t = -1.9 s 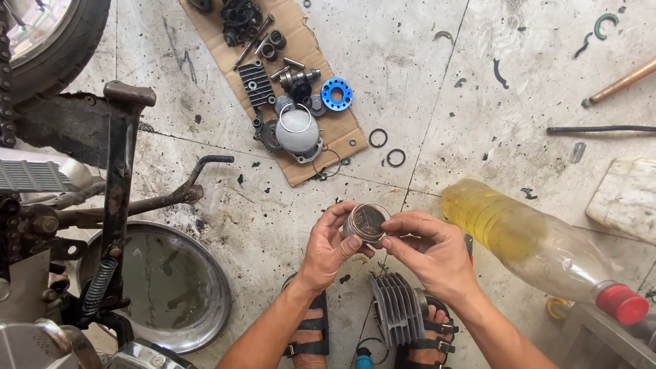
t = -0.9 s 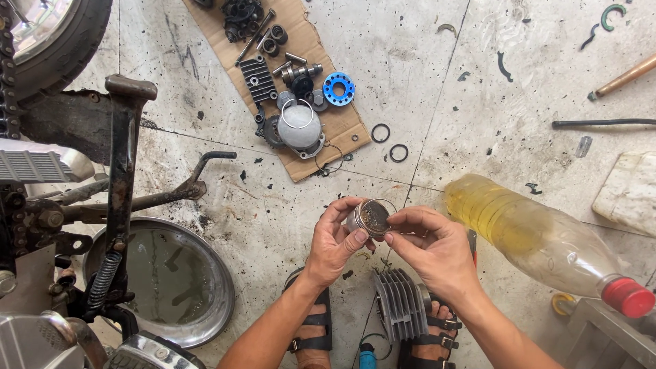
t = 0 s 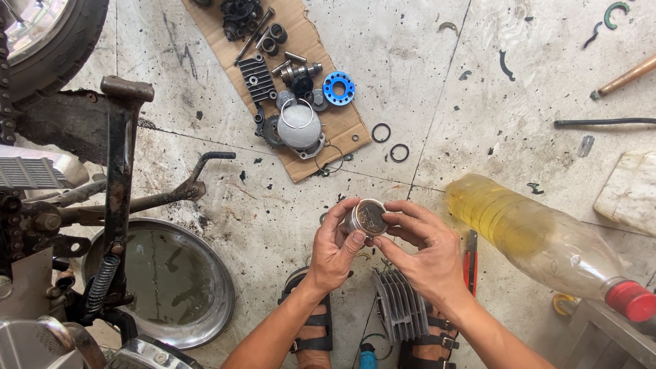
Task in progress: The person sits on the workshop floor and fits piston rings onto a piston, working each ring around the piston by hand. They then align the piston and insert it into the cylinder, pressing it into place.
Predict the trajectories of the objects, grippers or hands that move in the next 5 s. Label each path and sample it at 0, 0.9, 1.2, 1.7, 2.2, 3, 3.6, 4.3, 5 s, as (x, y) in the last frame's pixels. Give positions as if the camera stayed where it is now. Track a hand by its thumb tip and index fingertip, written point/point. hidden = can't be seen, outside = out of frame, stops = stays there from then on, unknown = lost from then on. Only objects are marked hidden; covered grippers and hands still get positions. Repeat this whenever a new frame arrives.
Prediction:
metal piston with dark crown: (366, 220) (363, 219) (363, 220) (355, 224) (299, 199) (292, 201) (298, 202) (315, 224) (340, 218)
thin dark piston ring: (329, 158) (329, 158) (329, 158) (329, 158) (329, 158) (334, 163) (335, 169) (337, 212) (342, 218)
left hand: (364, 232)/(359, 200) (358, 232)/(355, 201) (360, 234)/(355, 202) (359, 239)/(350, 200) (306, 209)/(292, 185) (284, 208)/(283, 187) (293, 212)/(289, 189) (319, 228)/(318, 199) (342, 238)/(335, 189)
right hand: (374, 242)/(384, 218) (369, 244)/(380, 216) (370, 244)/(380, 219) (367, 246)/(375, 214) (348, 192)/(350, 178) (352, 165)/(347, 162) (350, 173)/(351, 167) (358, 216)/(356, 213) (362, 240)/(357, 233)

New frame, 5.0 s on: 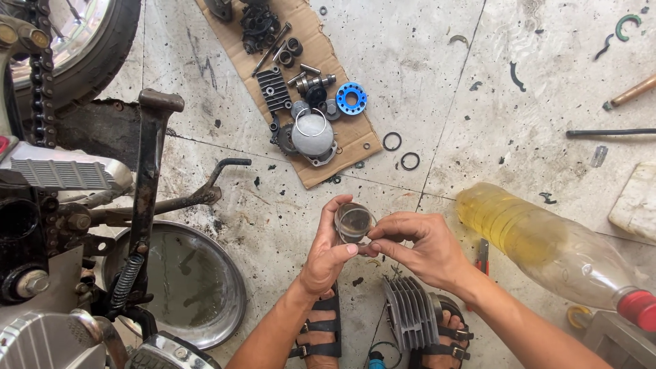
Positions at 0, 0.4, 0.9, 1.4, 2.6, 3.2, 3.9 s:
left hand: (355, 243)/(349, 195) (355, 239)/(352, 193) (355, 238)/(347, 191) (357, 239)/(347, 203) stops
right hand: (375, 245)/(370, 239) (376, 240)/(375, 230) (370, 233)/(372, 213) (365, 235)/(366, 216) (360, 243)/(363, 212) (364, 247)/(364, 218) (365, 249)/(363, 214)

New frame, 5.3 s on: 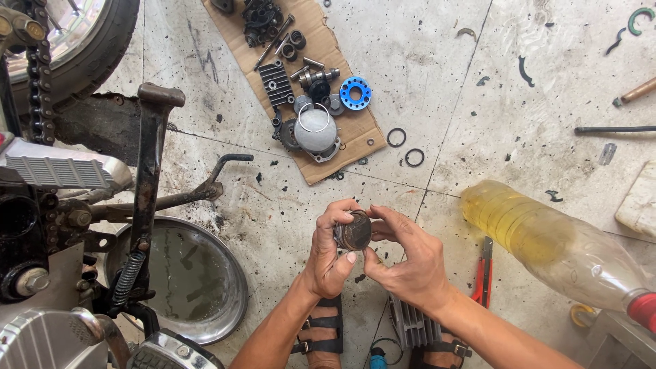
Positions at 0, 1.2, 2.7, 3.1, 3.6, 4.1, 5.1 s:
metal piston with dark crown: (354, 231) (361, 227) (402, 234) (405, 216) (404, 216) (406, 217) (396, 220)
thin dark piston ring: (356, 230) (363, 226) (403, 233) (405, 215) (404, 215) (406, 217) hidden
left hand: (353, 256)/(352, 216) (364, 253)/(360, 215) (398, 250)/(392, 216) (400, 231)/(404, 205) (401, 227)/(400, 206) (402, 229)/(403, 206) (297, 127)/(288, 130)
right hand: (371, 253)/(374, 205) (377, 245)/(381, 202) (414, 249)/(407, 223) (412, 230)/(417, 205) (412, 228)/(415, 205) (412, 230)/(428, 200) (398, 244)/(403, 210)

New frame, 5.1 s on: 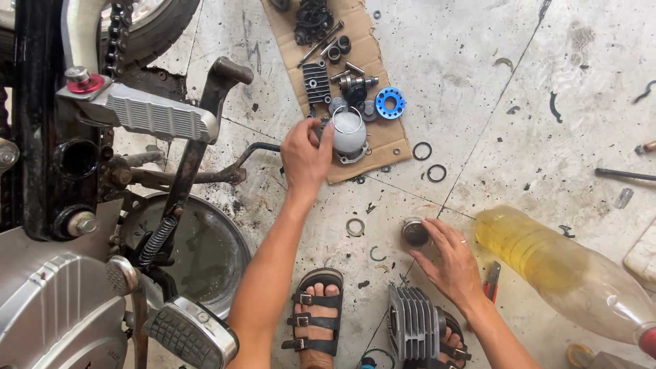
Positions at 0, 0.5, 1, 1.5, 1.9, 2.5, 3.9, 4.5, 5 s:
thin silver piston ring: (346, 120) (350, 130) (396, 174) (423, 182) (437, 225) (438, 238) (431, 245) stops
left hand: (333, 124)/(322, 127) (334, 130)/(334, 130) (358, 170)/(360, 172) (372, 179)/(374, 181) (432, 242)/(411, 208) (417, 250)/(413, 236) (405, 249)/(399, 256) (412, 267)/(406, 259) (411, 267)/(406, 259)
right hand: (411, 253)/(422, 220) (422, 250)/(426, 227) (398, 338)/(389, 298) unknown

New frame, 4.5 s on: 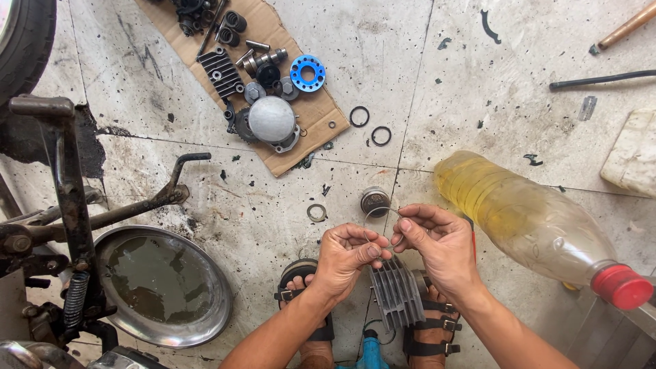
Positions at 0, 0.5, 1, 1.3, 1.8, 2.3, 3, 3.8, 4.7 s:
metal piston with dark crown: (375, 202) (375, 202) (375, 202) (371, 205) (381, 216) (379, 214) (369, 205) (370, 210) (385, 225)
thin silver piston ring: (382, 227) (382, 227) (381, 205) (378, 206) (382, 213) (379, 213) (370, 204) (371, 209) hidden
left hand: (377, 246)/(372, 238) (377, 245)/(373, 238) (372, 223)/(373, 186) (375, 223)/(371, 178) (380, 242)/(375, 196) (381, 237)/(375, 195) (376, 225)/(365, 192) (380, 232)/(365, 196) (379, 242)/(374, 193)
right hand: (405, 221)/(404, 212) (404, 222)/(404, 212) (389, 199)/(382, 196) (388, 194)/(382, 193) (382, 196)/(377, 194) (381, 196)/(375, 195) (379, 229)/(379, 203) (383, 228)/(385, 191) (387, 251)/(381, 206)

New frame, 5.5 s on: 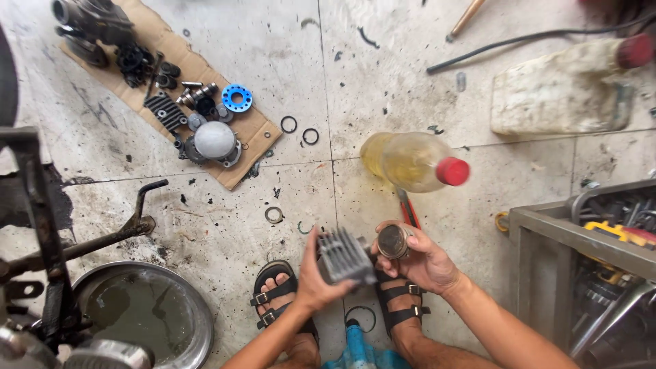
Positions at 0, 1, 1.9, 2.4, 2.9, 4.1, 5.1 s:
metal piston with dark crown: (394, 241) outside outside outside outside (456, 350) outside
finned grey engine cylinder: (344, 258) outside outside outside outside outside outside
right hand: (410, 240)/(381, 229) outside unknown

